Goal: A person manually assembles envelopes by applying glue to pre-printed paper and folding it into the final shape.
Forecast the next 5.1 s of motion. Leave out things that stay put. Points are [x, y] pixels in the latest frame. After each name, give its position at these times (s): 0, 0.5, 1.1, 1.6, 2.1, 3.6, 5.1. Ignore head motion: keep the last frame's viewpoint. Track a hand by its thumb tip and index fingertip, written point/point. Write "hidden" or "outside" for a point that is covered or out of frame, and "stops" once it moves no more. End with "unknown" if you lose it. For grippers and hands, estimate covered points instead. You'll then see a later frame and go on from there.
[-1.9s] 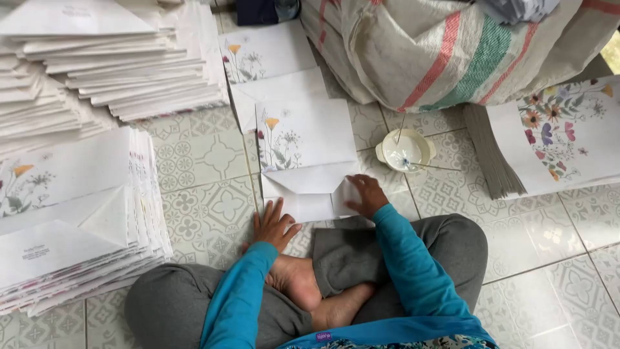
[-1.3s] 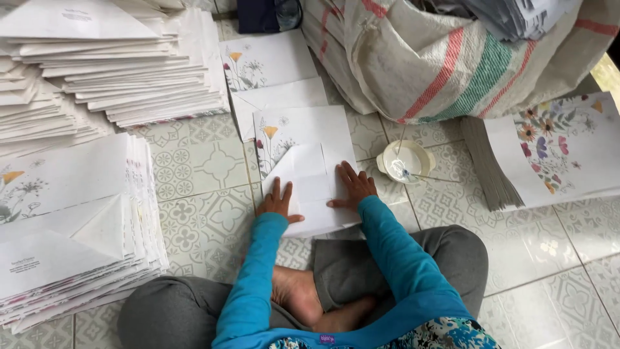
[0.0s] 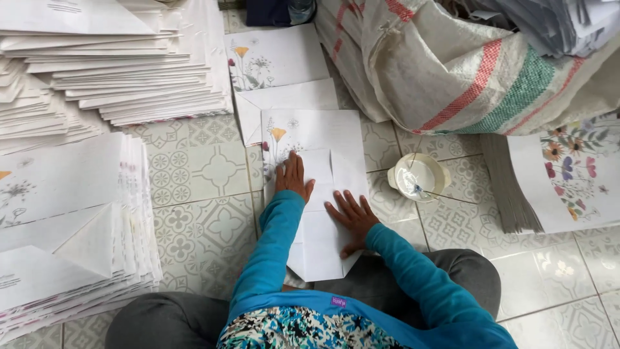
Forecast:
thin blue-tipped glue brush: [447, 196] [447, 196] [447, 196] [431, 183] [425, 187] [290, 175] [299, 164]
left hand: [314, 178]/[299, 157] [336, 170]/[336, 153] [307, 218]/[300, 198] [308, 217]/[303, 198] [307, 216]/[302, 197] stops
right hand: [339, 258]/[325, 203] [337, 260]/[326, 205] [459, 193]/[461, 202] [439, 179]/[435, 181] [431, 181]/[430, 185] [297, 178]/[294, 176] [305, 166]/[300, 165]

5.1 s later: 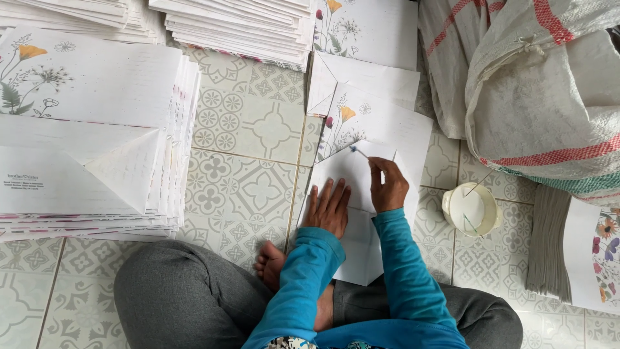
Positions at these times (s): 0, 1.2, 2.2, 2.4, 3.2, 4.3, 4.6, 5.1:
white floral-printed paper envelope: [371, 174] [365, 179] [365, 179] [366, 180] [367, 180] [363, 169] stops
thin blue-tipped glue brush: [369, 158] [423, 169] [414, 153] [415, 160] [435, 189] [428, 258] [407, 270] [417, 260]
right hand: [374, 163]/[371, 160] [430, 172]/[428, 170] [416, 151]/[413, 151] [420, 159]/[417, 158] [438, 189]/[436, 184] [427, 262]/[422, 256] [416, 277]/[411, 271] [421, 262]/[416, 257]

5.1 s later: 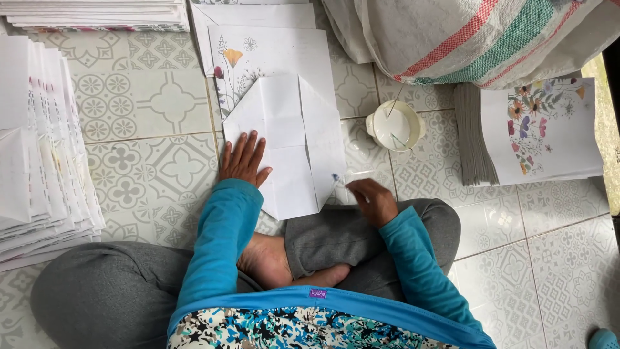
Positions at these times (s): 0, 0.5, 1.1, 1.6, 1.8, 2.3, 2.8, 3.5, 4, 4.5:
thin blue-tipped glue brush: [352, 188] [349, 184] [339, 195] [338, 203] [339, 195] [416, 134] [409, 131] [296, 176] [269, 190] [251, 173]
left hand: [271, 168]/[263, 140] [270, 168]/[263, 140] [270, 168]/[263, 140] [270, 168]/[263, 140] [270, 168]/[262, 140] [269, 166]/[256, 146] [243, 166]/[246, 144] [234, 156]/[241, 141] stops
right hand: [353, 188]/[348, 185] [357, 185]/[353, 181] [344, 191]/[345, 190] [340, 200]/[339, 197] [345, 192]/[343, 189] [427, 136]/[424, 134] [418, 131]/[415, 131] [306, 174]/[306, 175] [270, 188]/[268, 188] [254, 170]/[251, 172]

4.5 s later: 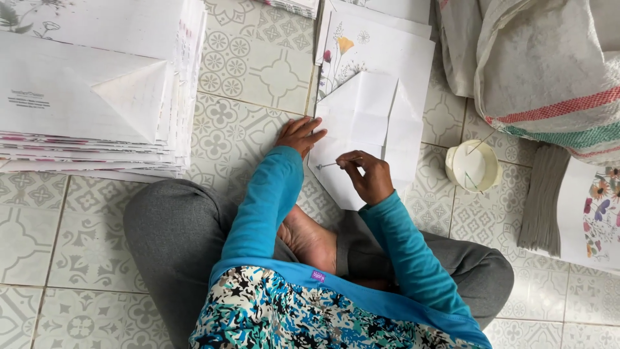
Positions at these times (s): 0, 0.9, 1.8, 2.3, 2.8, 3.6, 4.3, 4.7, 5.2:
thin blue-tipped glue brush: [339, 163] [337, 169] [355, 198] [380, 200] [358, 197] [502, 178] [493, 190] stops
left hand: [316, 141]/[326, 129] [317, 142]/[327, 130] [315, 143]/[327, 130] [312, 143]/[325, 131] [312, 143]/[325, 131] [312, 140]/[325, 128] [324, 125]/[324, 90] [322, 125]/[329, 103] [321, 133]/[342, 127]
right hand: [342, 162]/[339, 162] [337, 167]/[335, 166] [354, 195]/[351, 193] [386, 196]/[382, 196] [356, 195]/[353, 194] [524, 188]/[527, 183] [512, 196]/[521, 195] [469, 163]/[499, 138] [401, 152]/[397, 144]

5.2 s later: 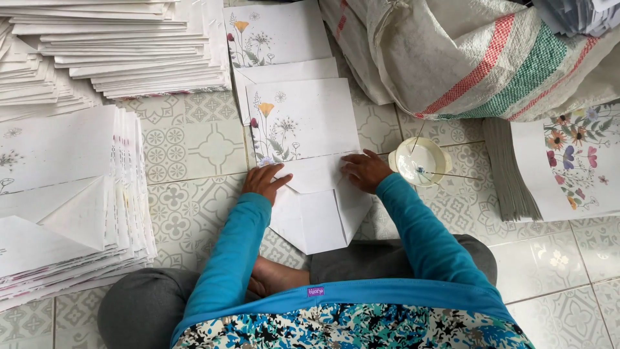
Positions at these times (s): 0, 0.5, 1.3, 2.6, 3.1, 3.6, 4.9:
white floral-printed paper envelope: [306, 161] [309, 159] [311, 159] [308, 164] [300, 156] [300, 150] [295, 153]
left hand: [275, 186]/[290, 174] [297, 177]/[302, 164] [284, 166]/[287, 152] [291, 204]/[297, 192] [281, 239]/[291, 192] [289, 214]/[291, 187] [292, 222]/[285, 206]
right hand: [350, 176]/[344, 171] [326, 183]/[318, 157] [321, 185]/[319, 160] [369, 237]/[343, 208] [338, 208]/[341, 167] [307, 208]/[298, 183] [329, 191]/[334, 166]

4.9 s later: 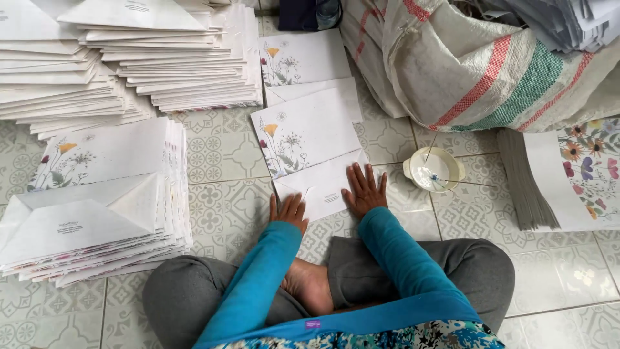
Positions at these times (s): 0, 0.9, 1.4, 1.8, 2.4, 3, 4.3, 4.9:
white floral-printed paper envelope: [312, 155] [311, 153] [312, 155] [314, 156] [319, 159] [330, 128] [87, 177] [90, 186]
left hand: [308, 219]/[302, 205] [307, 203]/[306, 184] [309, 204]/[306, 186] [310, 209]/[308, 187] [308, 211]/[277, 186] [296, 175]/[274, 153] [144, 225]/[89, 208] [122, 228]/[86, 202]
right hand: [343, 191]/[348, 168] [328, 186]/[329, 162] [357, 208]/[357, 185] [335, 192]/[337, 171] [355, 198]/[384, 172] [377, 166]/[392, 144] [303, 238]/[296, 216] [299, 255]/[292, 239]

